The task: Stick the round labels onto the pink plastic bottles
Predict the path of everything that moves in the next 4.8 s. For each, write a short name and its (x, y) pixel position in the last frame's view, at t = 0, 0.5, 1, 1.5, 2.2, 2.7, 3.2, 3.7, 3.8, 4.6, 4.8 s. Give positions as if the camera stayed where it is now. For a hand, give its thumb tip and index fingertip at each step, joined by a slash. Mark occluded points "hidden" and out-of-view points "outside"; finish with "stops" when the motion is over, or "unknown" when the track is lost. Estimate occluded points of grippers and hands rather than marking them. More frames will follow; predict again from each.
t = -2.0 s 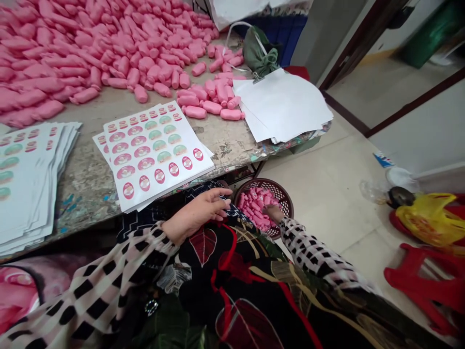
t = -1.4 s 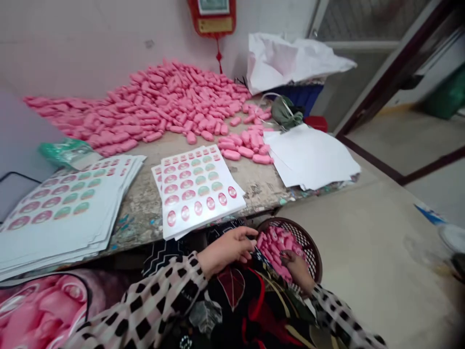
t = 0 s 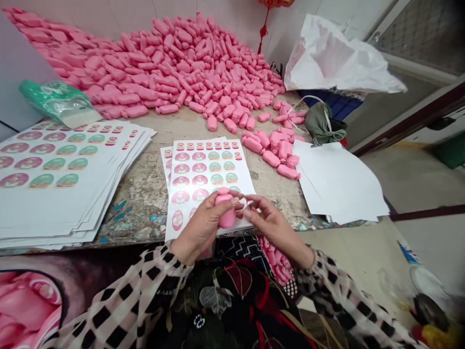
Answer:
pink plastic bottle: (225, 209) (247, 221) (247, 227) (248, 228) (249, 229) (248, 229) (249, 229) (238, 211) (230, 212) stops
oval pink label: (251, 204) (251, 204) (251, 204) (251, 204) (251, 204) (250, 203) (251, 204) (263, 192) (259, 195) (230, 215) (230, 215)
left hand: (237, 198)/(238, 195) (252, 230)/(257, 212) (247, 233)/(256, 215) (247, 232)/(256, 214) (246, 233)/(257, 215) (246, 235)/(259, 217) (245, 236)/(260, 219) (256, 218)/(253, 205) (235, 191)/(247, 198) (214, 186)/(242, 194) (214, 187)/(241, 194)
right hand: (247, 210)/(243, 199) (260, 197)/(259, 198) (260, 200)/(259, 201) (256, 197)/(256, 198) (259, 203)/(260, 204) (255, 200)/(259, 203) (256, 201)/(260, 205) (270, 193)/(273, 196) (265, 198)/(267, 199) (237, 213)/(241, 217) (236, 213)/(240, 217)

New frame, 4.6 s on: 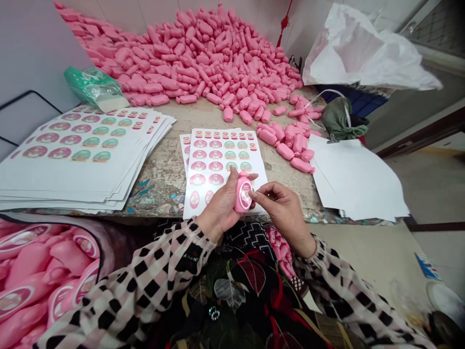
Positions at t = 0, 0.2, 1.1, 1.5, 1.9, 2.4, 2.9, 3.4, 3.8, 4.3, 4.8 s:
pink plastic bottle: (243, 194) (243, 193) (246, 197) (249, 194) (254, 197) (270, 218) (304, 248) hidden hidden hidden hidden
pink plastic bottle: (302, 166) (302, 166) (302, 166) (302, 166) (302, 166) (302, 166) (302, 166) (302, 166) (299, 163) (264, 222) (239, 200)
oval pink label: (246, 195) (246, 195) (250, 197) (252, 195) (256, 197) (270, 220) hidden hidden hidden hidden hidden
left hand: (233, 167)/(258, 177) (232, 167)/(257, 178) (260, 199)/(260, 183) (261, 212)/(259, 194) (265, 213)/(263, 197) (288, 236)/(277, 222) (290, 254)/(280, 243) (291, 253)/(284, 248) (286, 254)/(279, 246) (258, 196)/(283, 233) (246, 211)/(245, 205)
right hand: (253, 192)/(257, 197) (252, 192)/(256, 198) (257, 198)/(261, 202) (261, 196)/(262, 198) (274, 190)/(277, 186) (274, 217)/(271, 210) (298, 247)/(301, 244) (309, 207)/(303, 212) (303, 168)/(301, 162) (283, 228)/(266, 219) (266, 191)/(263, 191)

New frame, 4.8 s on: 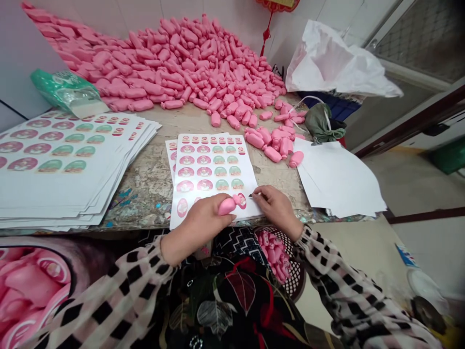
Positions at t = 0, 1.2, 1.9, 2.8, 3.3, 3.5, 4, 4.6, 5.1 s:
pink plastic bottle: (228, 206) (239, 222) (239, 224) (240, 229) (221, 207) (221, 206) (222, 207) (224, 207) (227, 208)
oval pink label: (242, 201) (242, 201) (241, 201) (250, 193) (238, 201) (227, 206) (224, 208) (225, 209) (228, 210)
left hand: (236, 217)/(234, 210) (237, 229)/(246, 212) (239, 235)/(248, 214) (236, 237)/(251, 220) (215, 187)/(232, 192) (213, 187)/(228, 190) (210, 187)/(230, 192) (210, 187)/(233, 194) (243, 225)/(237, 206)
right hand: (255, 195)/(252, 195) (251, 197)/(250, 199) (244, 196)/(249, 198) (257, 188)/(259, 191) (246, 196)/(249, 197) (236, 200)/(240, 201) (232, 202)/(236, 204) (232, 202)/(237, 204) (236, 208)/(239, 208)

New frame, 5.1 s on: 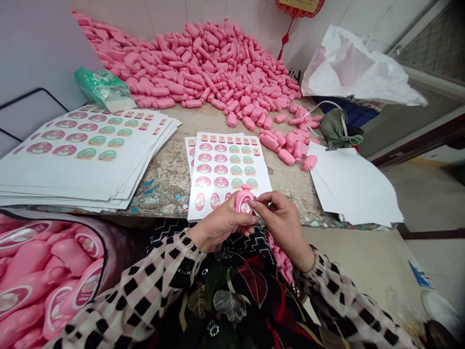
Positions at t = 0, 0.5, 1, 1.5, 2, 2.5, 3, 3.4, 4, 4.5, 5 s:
pink plastic bottle: (244, 203) (254, 211) (275, 232) (301, 266) hidden hidden hidden hidden hidden hidden hidden
pink plastic bottle: (310, 163) (310, 163) (310, 163) (310, 163) (310, 163) (308, 162) (310, 159) (250, 224) (247, 238) (229, 210) (235, 206)
oval pink label: (246, 205) (255, 212) (275, 235) hidden hidden hidden hidden hidden hidden hidden hidden
left hand: (260, 220)/(253, 203) (268, 227)/(264, 216) (285, 237)/(283, 236) (287, 254)/(287, 251) (287, 251)/(285, 248) (281, 250)/(284, 244) (273, 235)/(279, 231) (239, 196)/(268, 222) (251, 229)/(263, 239) (243, 220)/(238, 214) (238, 208)/(231, 207)
right hand: (254, 203)/(256, 204) (259, 206)/(261, 200) (280, 227)/(275, 220) (294, 268)/(293, 265) (294, 260)/(296, 261) (316, 155)/(315, 157) (305, 161)/(311, 154) (258, 231)/(249, 211) (259, 231)/(255, 211) (256, 196)/(254, 195) (252, 196)/(252, 198)

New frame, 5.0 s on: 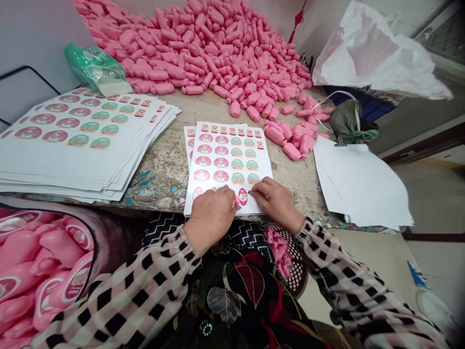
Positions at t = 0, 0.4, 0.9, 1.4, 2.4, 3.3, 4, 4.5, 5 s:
pink plastic bottle: (235, 202) (235, 201) (236, 201) (236, 201) (234, 199) (226, 204) (228, 208) (235, 212) (267, 228)
oval pink label: (243, 197) (243, 197) (243, 197) (243, 197) (249, 192) (227, 208) (229, 210) (237, 212) (267, 237)
left hand: (238, 205)/(230, 202) (237, 206)/(231, 201) (237, 206)/(231, 200) (237, 207)/(233, 197) (239, 210)/(240, 186) (211, 174)/(241, 186) (228, 182)/(244, 190) (248, 227)/(251, 195) (274, 257)/(274, 218)
right hand: (253, 192)/(252, 193) (254, 191)/(253, 192) (253, 190)/(252, 191) (253, 193)/(253, 195) (258, 190)/(260, 194) (235, 205)/(242, 206) (237, 204)/(242, 206) (256, 202)/(259, 202) (275, 224)/(276, 211)

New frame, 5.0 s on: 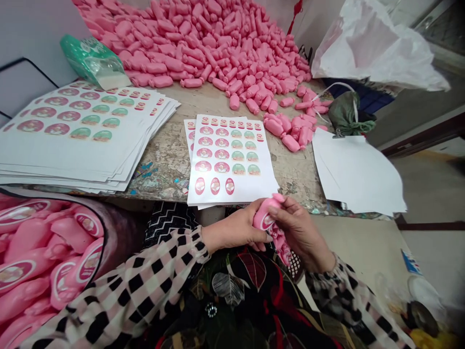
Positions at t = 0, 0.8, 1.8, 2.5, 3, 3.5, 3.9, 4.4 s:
pink plastic bottle: (291, 143) (291, 143) (276, 159) (214, 192) (219, 188) stops
left hand: (274, 239)/(273, 205) (270, 220)/(273, 207) (239, 176)/(241, 169) (219, 197)/(217, 196) (222, 195)/(221, 184) stops
right hand: (275, 209)/(276, 197) (289, 245)/(291, 244) (272, 157)/(274, 154) (241, 180)/(240, 180) (239, 178)/(239, 179) (240, 178)/(239, 179) (239, 182)/(239, 183) (237, 180)/(239, 184)

